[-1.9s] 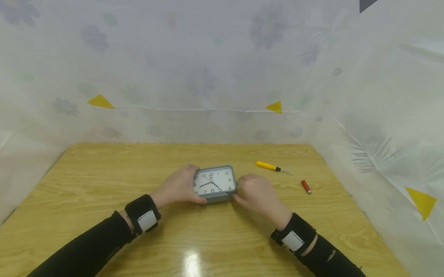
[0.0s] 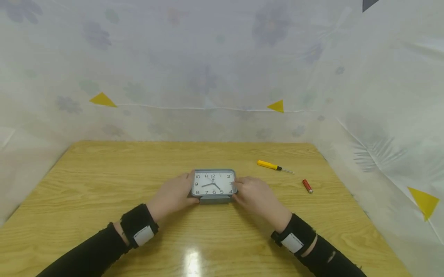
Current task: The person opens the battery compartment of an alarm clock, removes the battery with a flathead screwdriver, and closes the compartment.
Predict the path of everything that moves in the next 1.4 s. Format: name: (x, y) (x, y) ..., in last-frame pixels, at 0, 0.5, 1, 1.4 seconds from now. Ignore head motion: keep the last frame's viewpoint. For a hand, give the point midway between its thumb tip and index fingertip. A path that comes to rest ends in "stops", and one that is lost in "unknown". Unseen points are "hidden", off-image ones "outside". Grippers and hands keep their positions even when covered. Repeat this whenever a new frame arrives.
gray rectangular alarm clock: (214, 185) (212, 182) (210, 175) (209, 170)
left hand: (198, 186) (197, 184) (197, 177) (197, 173)
right hand: (235, 191) (234, 190) (231, 182) (229, 178)

